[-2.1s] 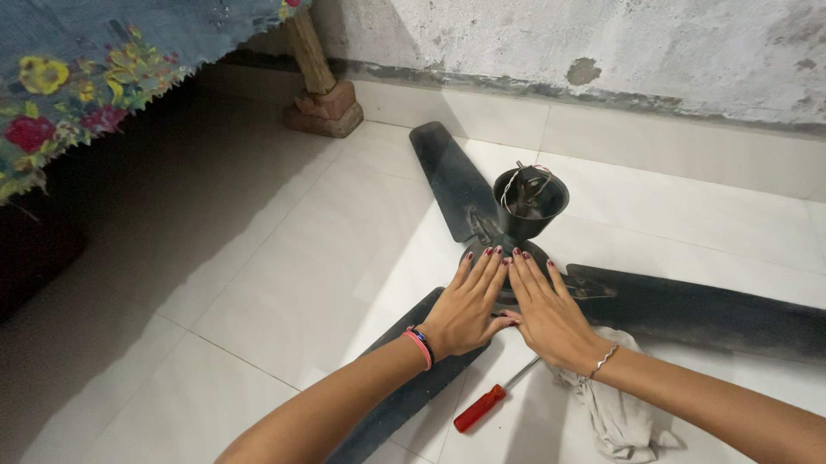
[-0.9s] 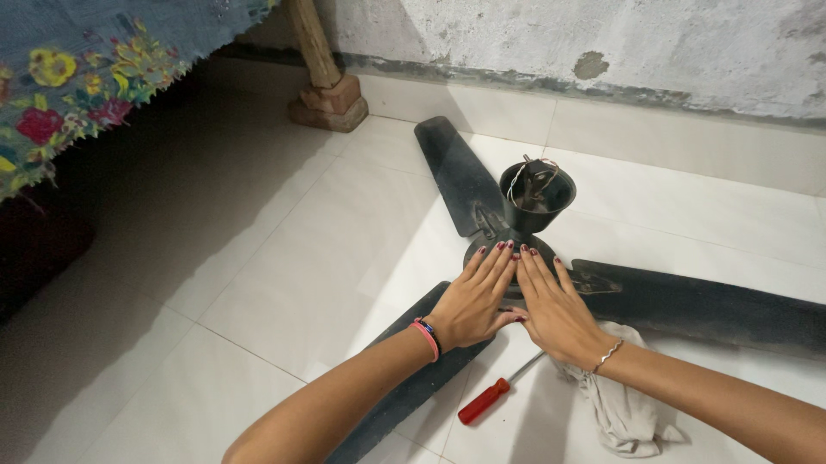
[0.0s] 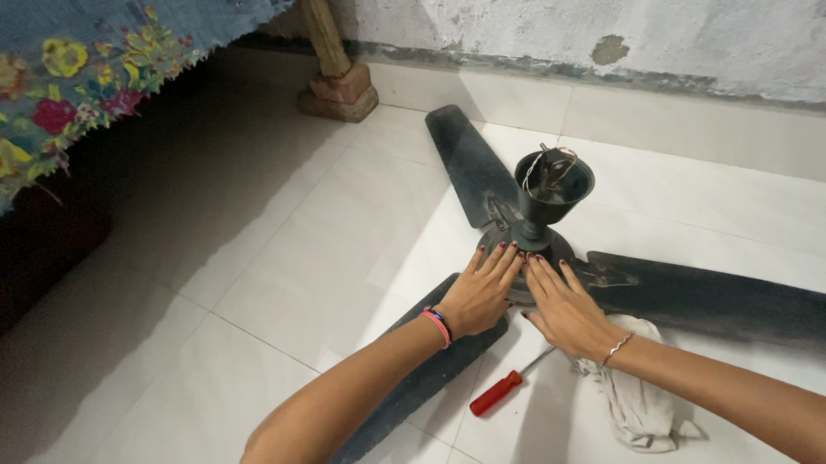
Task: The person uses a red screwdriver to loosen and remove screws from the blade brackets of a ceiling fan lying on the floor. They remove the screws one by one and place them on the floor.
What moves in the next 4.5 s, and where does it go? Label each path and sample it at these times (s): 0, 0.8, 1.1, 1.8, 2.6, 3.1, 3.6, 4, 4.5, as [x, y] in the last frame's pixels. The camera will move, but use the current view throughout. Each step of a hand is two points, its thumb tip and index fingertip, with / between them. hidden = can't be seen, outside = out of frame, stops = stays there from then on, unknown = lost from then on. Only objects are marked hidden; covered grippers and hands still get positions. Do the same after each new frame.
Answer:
red-handled screwdriver: [508, 383] [508, 383] [508, 383] [518, 386] [548, 329] [569, 251] [529, 235] [545, 222] [524, 219]
left hand: [507, 305]/[518, 254] [507, 358]/[501, 293] [515, 382]/[502, 330] [502, 413]/[510, 397] [542, 325]/[533, 312] [564, 254]/[543, 242] [530, 240]/[510, 234] [525, 265]/[523, 237] [516, 277]/[517, 272]
right hand: [527, 315]/[527, 263] [531, 326]/[529, 280] [539, 341]/[527, 309] [540, 348]/[528, 329] [552, 343]/[553, 329] [522, 291]/[540, 306] [513, 263]/[521, 251] [545, 238]/[548, 216] [535, 231]/[520, 219]

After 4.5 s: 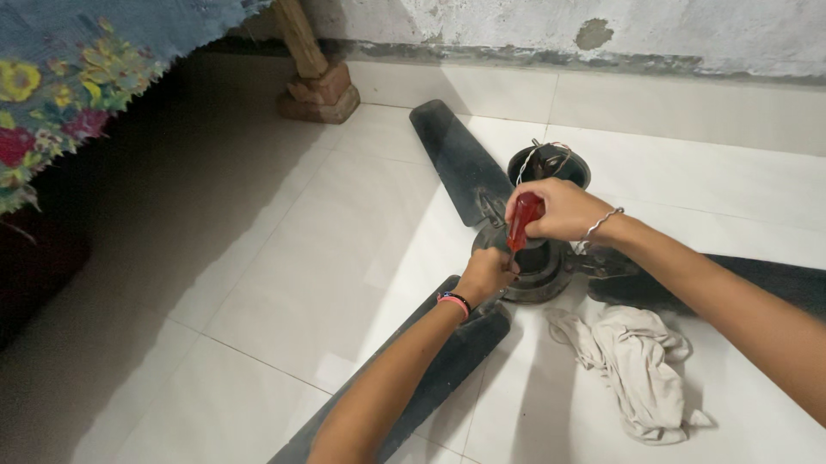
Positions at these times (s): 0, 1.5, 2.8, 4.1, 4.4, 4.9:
red-handled screwdriver: [519, 232] [517, 240] [516, 245] stops
right hand: [530, 232]/[513, 220] [511, 229]/[516, 216] [508, 229]/[528, 216] [506, 235]/[516, 212] [507, 231]/[518, 217] [529, 233]/[505, 228]

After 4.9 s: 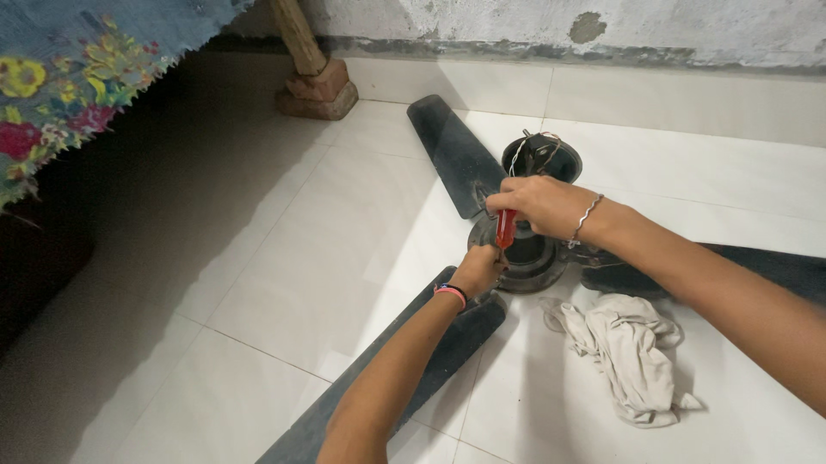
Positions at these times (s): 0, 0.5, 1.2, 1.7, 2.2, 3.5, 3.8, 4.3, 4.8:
right hand: [520, 218]/[497, 214] [492, 215]/[520, 201] [501, 227]/[503, 215] [502, 214]/[516, 204] [494, 212]/[521, 212] [495, 213]/[513, 204] [495, 226]/[483, 200] [501, 211]/[510, 207] [495, 208]/[510, 207]

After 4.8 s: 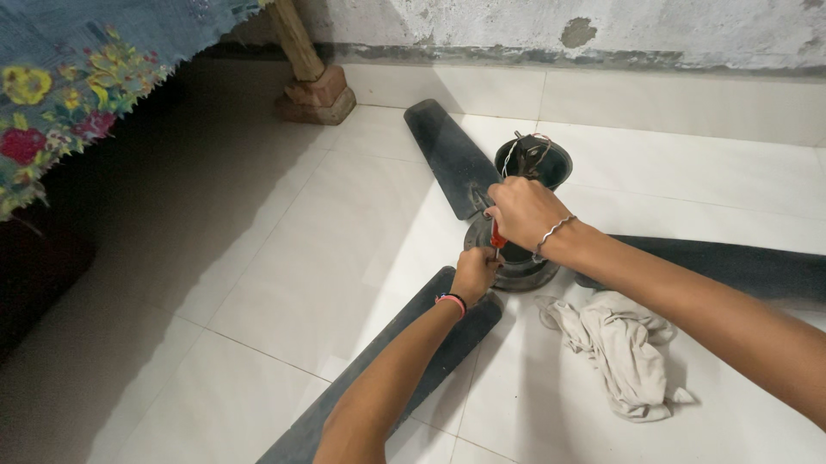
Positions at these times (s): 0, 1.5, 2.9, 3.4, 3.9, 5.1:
right hand: [490, 211]/[505, 210] [500, 216]/[506, 189] [495, 215]/[490, 204] [504, 213]/[484, 202] [490, 223]/[502, 211] [500, 229]/[490, 203]

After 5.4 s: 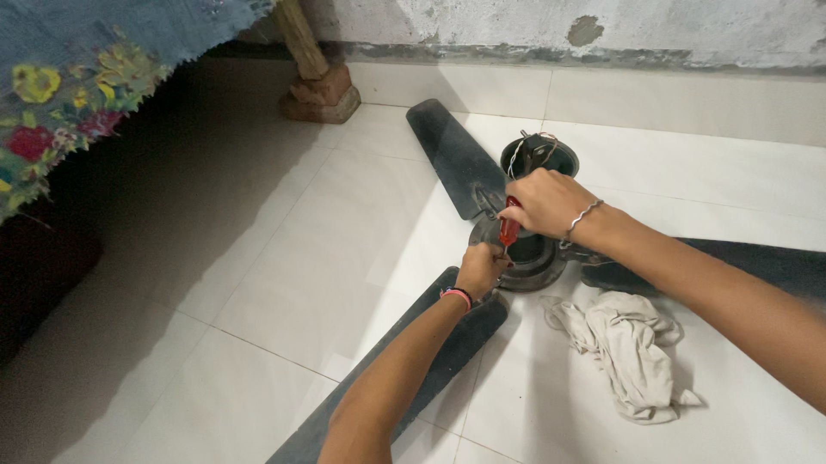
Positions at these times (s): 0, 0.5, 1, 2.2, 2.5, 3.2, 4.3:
right hand: [501, 215]/[519, 208] [509, 223]/[498, 210] [512, 223]/[510, 203] [507, 231]/[494, 186] [483, 218]/[516, 206] [497, 220]/[521, 204] [503, 210]/[524, 204]

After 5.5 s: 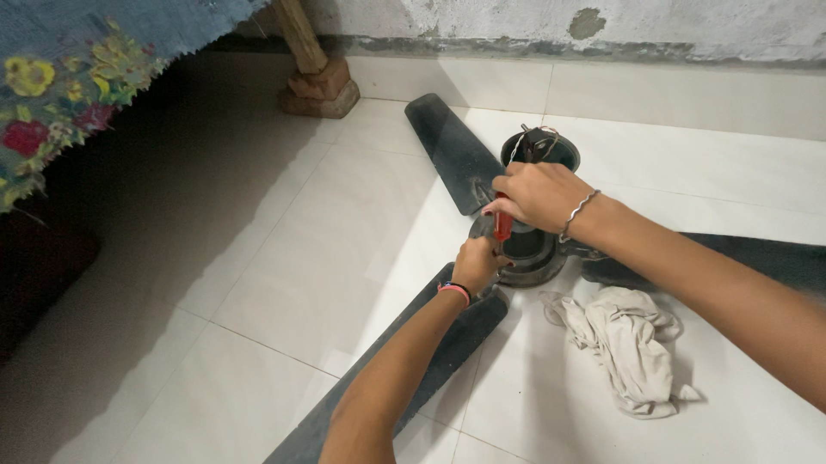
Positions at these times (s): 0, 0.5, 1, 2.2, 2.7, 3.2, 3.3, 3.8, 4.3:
left hand: [510, 264]/[495, 261] [497, 259]/[505, 251] stops
right hand: [492, 211]/[511, 200] [496, 213]/[488, 199] [519, 212]/[502, 203] [494, 200]/[508, 188] [495, 206]/[508, 187] [512, 210]/[497, 195] [506, 211]/[501, 188] [504, 209]/[494, 189] [513, 208]/[490, 195]

